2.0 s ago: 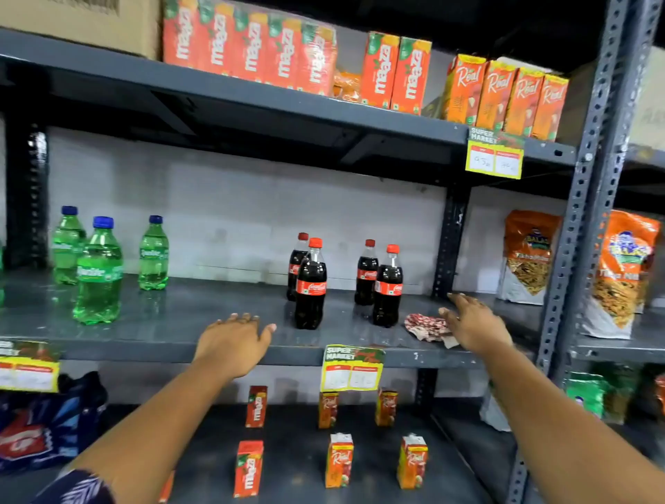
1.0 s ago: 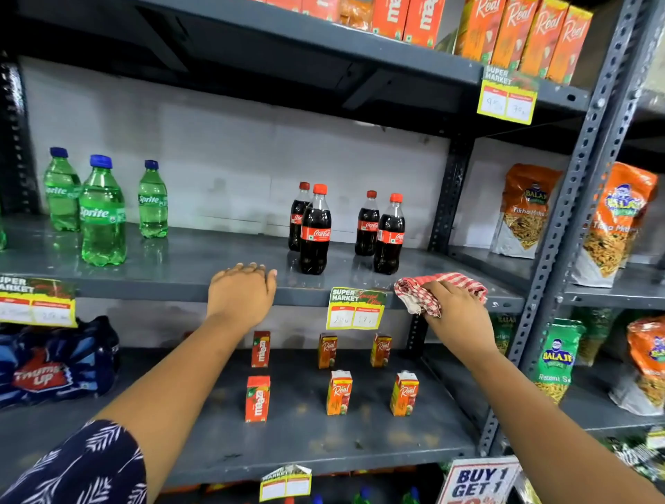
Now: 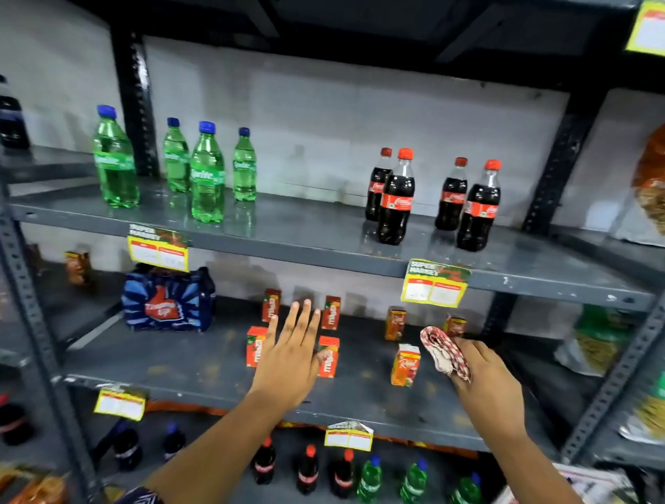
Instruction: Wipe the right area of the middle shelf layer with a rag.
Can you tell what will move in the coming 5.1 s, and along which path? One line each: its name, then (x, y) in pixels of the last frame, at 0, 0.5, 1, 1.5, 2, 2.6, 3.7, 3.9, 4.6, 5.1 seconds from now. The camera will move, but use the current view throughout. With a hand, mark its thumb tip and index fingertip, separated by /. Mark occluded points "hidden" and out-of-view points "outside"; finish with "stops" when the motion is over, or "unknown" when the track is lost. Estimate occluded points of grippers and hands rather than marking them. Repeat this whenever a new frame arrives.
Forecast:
red and white checked rag: (445, 351) (326, 388) (211, 348) (163, 331) (175, 352) (175, 370) (200, 367) (199, 368) (197, 363) (179, 344)
left hand: (323, 349)/(311, 311) (210, 375)/(192, 341) (153, 358)/(141, 332) (136, 360)/(136, 338) (134, 364)/(138, 346) (134, 364)/(136, 346) (159, 373)/(160, 354) (160, 373)/(161, 353) (159, 373)/(161, 353) (169, 389)/(178, 371)
right hand: (448, 372)/(452, 348) (321, 382)/(325, 358) (205, 335)/(213, 335) (178, 332)/(172, 327) (152, 365)/(156, 349) (167, 384)/(159, 363) (206, 379)/(194, 357) (207, 380)/(194, 357) (212, 373)/(201, 350) (192, 354)/(183, 332)

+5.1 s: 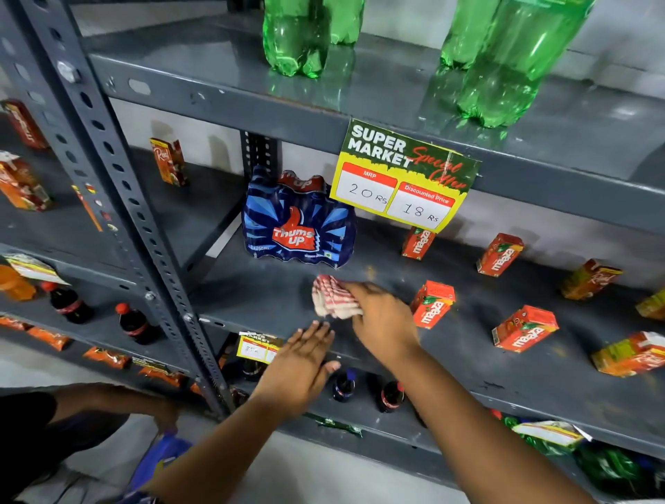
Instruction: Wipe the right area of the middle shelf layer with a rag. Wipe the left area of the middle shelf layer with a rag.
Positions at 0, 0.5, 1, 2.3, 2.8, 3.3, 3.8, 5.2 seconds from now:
red and white checked rag: (336, 297) (314, 341) (347, 349) (491, 400) (556, 396) (597, 438) (613, 442) outside
left hand: (335, 359)/(332, 327) (298, 306)/(285, 279) (303, 314)/(292, 284) (395, 346)/(382, 313) (445, 363)/(410, 328) (472, 374)/(434, 337) (510, 383)/(486, 348) (580, 406)/(559, 367)
right hand: (358, 316)/(341, 283) (332, 345)/(320, 329) (372, 360)/(356, 331) (523, 415)/(497, 378) (588, 419)/(562, 378) (638, 465)/(603, 429) (639, 486)/(602, 441) outside

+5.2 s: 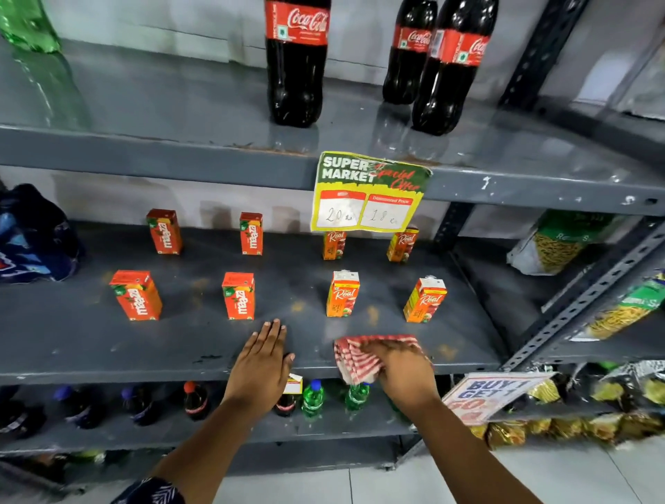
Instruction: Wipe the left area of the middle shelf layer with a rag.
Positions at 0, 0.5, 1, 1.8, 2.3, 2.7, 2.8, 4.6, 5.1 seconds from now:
red and white checked rag: (366, 355) (401, 361) (439, 357) (483, 310) (435, 261) (424, 274) (421, 278) (386, 280) (388, 281)
left hand: (290, 351)/(280, 321) (293, 354)/(279, 324) (294, 349)/(278, 329) (319, 328)/(304, 309) (323, 322)/(301, 304) (325, 318)/(303, 307) (324, 319)/(304, 304) (305, 320)/(294, 297) (307, 319)/(295, 301)
right hand: (379, 372)/(360, 344) (419, 374)/(398, 348) (455, 371)/(434, 349) (501, 330)/(503, 310) (457, 252)/(462, 246) unknown

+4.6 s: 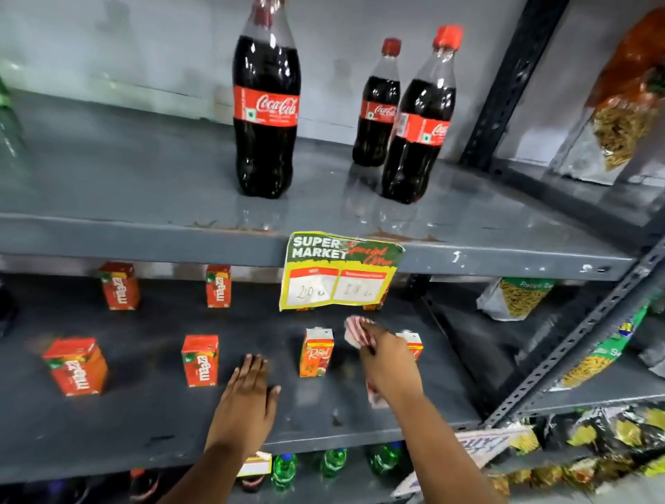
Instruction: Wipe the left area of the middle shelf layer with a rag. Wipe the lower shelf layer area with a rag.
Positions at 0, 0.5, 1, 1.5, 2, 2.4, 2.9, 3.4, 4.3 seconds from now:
red and white checked rag: (362, 338) (364, 334) (366, 332) (364, 355) (361, 409) (351, 460) (265, 354) (255, 312) (260, 357)
left hand: (275, 385)/(264, 357) (278, 383)/(265, 360) (276, 382)/(265, 359) (274, 384)/(264, 360) (274, 386)/(263, 358) (252, 426)/(243, 394) (150, 407)/(156, 377) (167, 390)/(162, 360) (170, 391)/(166, 363)

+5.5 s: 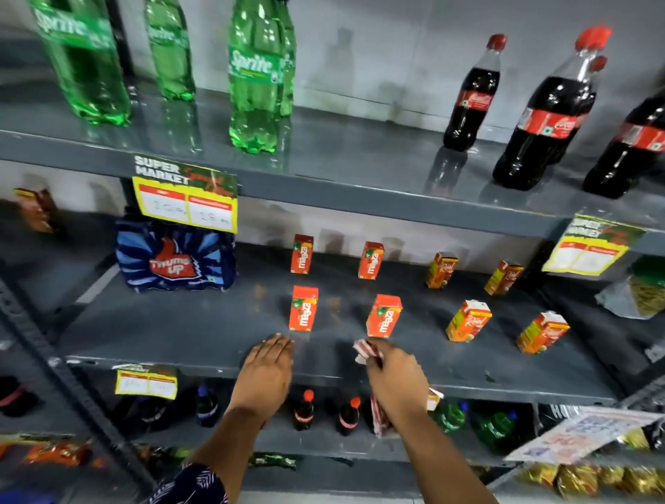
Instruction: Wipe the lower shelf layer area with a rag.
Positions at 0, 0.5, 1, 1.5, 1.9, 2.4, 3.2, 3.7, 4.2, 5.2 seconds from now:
red and white checked rag: (368, 356) (339, 306) (328, 281) (330, 287) (336, 323) (342, 384) (251, 310) (252, 299) (253, 290) (281, 397)
left hand: (286, 365)/(289, 344) (275, 335)/(260, 305) (273, 337)/(260, 309) (274, 335)/(260, 306) (274, 335)/(258, 307) (272, 334)/(253, 307) (207, 321)/(193, 299) (211, 322)/(196, 297) (213, 321)/(195, 299) (241, 352)/(211, 324)
right hand: (371, 357)/(365, 342) (337, 277)/(334, 278) (325, 265)/(325, 275) (322, 285)/(331, 270) (329, 319)/(338, 300) (347, 393)/(332, 369) (250, 283)/(256, 273) unknown

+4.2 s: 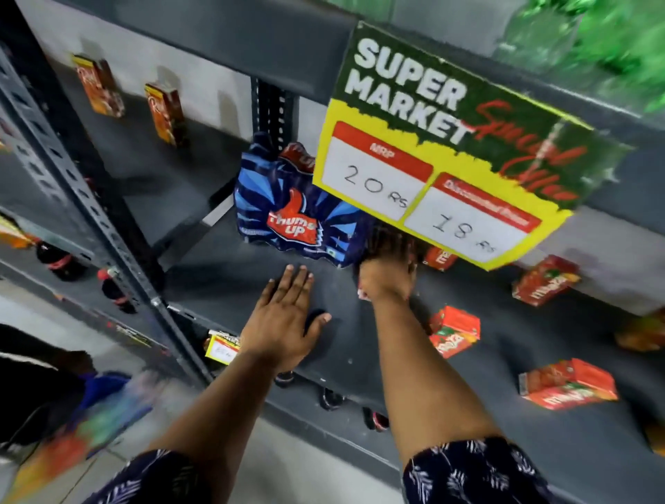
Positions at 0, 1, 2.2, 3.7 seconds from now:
red and white checked rag: (370, 272) (394, 452) (497, 463) outside
left hand: (325, 312)/(306, 271) (359, 380)/(322, 314) (362, 421)/(328, 341) unknown
right hand: (371, 258)/(382, 237) (400, 440)/(378, 414) (538, 486)/(499, 469) unknown

